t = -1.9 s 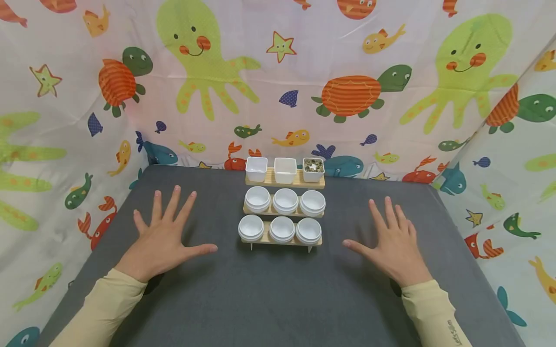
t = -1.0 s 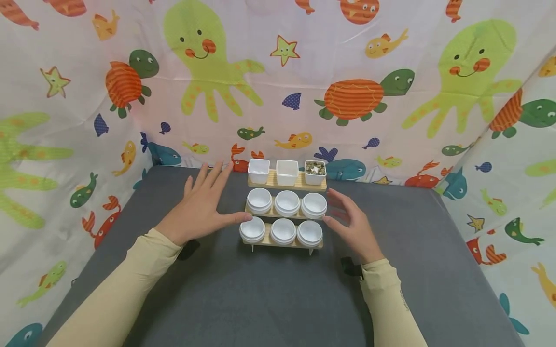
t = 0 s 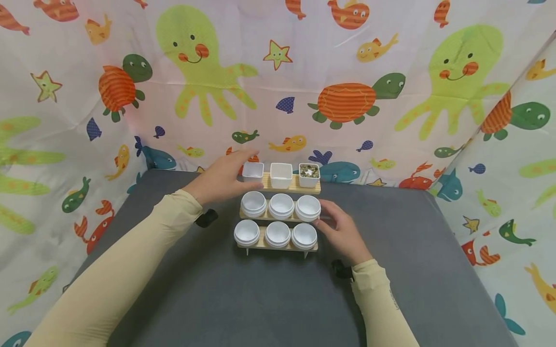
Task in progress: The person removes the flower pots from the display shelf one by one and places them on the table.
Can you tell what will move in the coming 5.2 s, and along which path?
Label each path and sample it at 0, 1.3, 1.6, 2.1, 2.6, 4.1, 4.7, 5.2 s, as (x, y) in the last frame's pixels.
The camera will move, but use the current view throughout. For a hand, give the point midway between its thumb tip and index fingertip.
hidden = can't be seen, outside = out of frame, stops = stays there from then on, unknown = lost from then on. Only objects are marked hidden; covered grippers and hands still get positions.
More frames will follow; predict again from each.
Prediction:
square white pot: (253, 172) (248, 173) (232, 173) (203, 184) (180, 200) (163, 216) stops
left hand: (264, 167) (261, 173) (246, 172) (218, 182) (195, 197) (180, 214) (181, 214) (184, 208)

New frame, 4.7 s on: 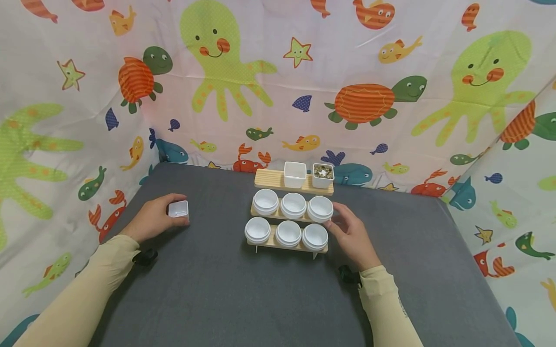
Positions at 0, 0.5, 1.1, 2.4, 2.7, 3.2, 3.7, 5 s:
square white pot: (295, 174) (295, 174) (295, 174) (295, 174) (294, 173) (265, 165) (229, 177) (202, 206)
left hand: (192, 209) (196, 202) (223, 182) (300, 171) (301, 174) (272, 166) (237, 175) (210, 206)

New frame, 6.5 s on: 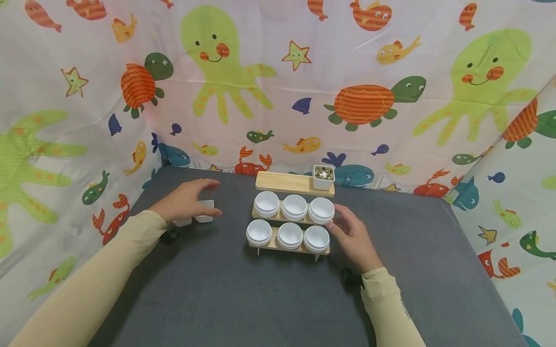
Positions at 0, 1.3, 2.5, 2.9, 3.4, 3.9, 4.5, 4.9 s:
square white pot with pebbles: (323, 176) (323, 176) (313, 174) (276, 163) (237, 170) (229, 193) (228, 209) (226, 212)
left hand: (224, 197) (318, 171) (320, 175) (282, 164) (245, 172) (236, 191) (234, 208) (233, 211)

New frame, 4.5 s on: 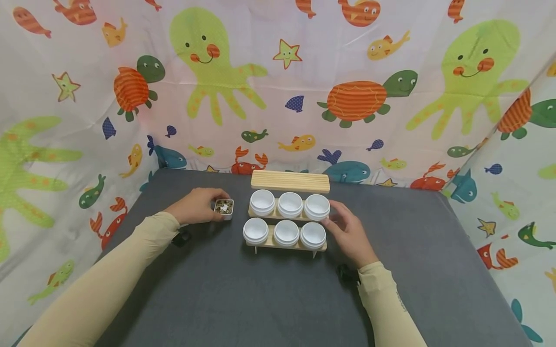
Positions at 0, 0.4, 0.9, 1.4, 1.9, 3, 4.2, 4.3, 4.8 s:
round white pot: (262, 202) (262, 202) (262, 202) (262, 202) (262, 202) (262, 203) (213, 203) (207, 206) (181, 224)
left hand: (231, 208) (229, 211) (228, 212) (229, 211) (234, 199) (268, 202) (221, 205) (214, 208) (188, 224)

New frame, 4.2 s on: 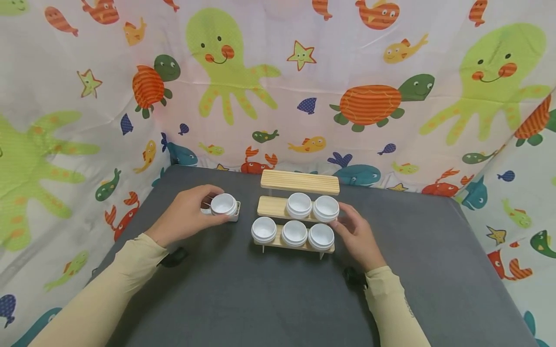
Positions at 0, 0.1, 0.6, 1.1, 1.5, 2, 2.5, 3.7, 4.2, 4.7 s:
round white pot: (223, 205) (217, 208) (191, 225) (180, 235) stops
left hand: (231, 207) (223, 209) (198, 224) (188, 234) (187, 237) (187, 237) (199, 219) (306, 205) stops

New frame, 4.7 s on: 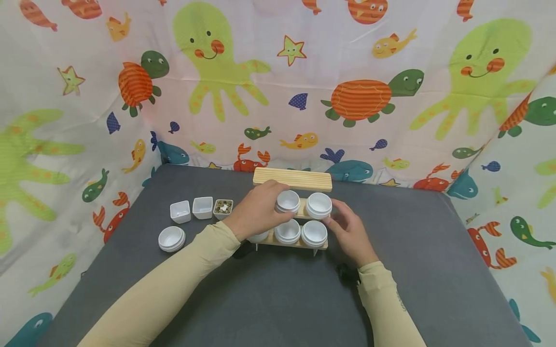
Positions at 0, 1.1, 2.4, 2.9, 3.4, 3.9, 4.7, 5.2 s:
round white pot: (288, 202) (209, 211) (198, 233) stops
left hand: (294, 202) (218, 209) (208, 230) (208, 230) (214, 225) (268, 205) (323, 204) (326, 205)

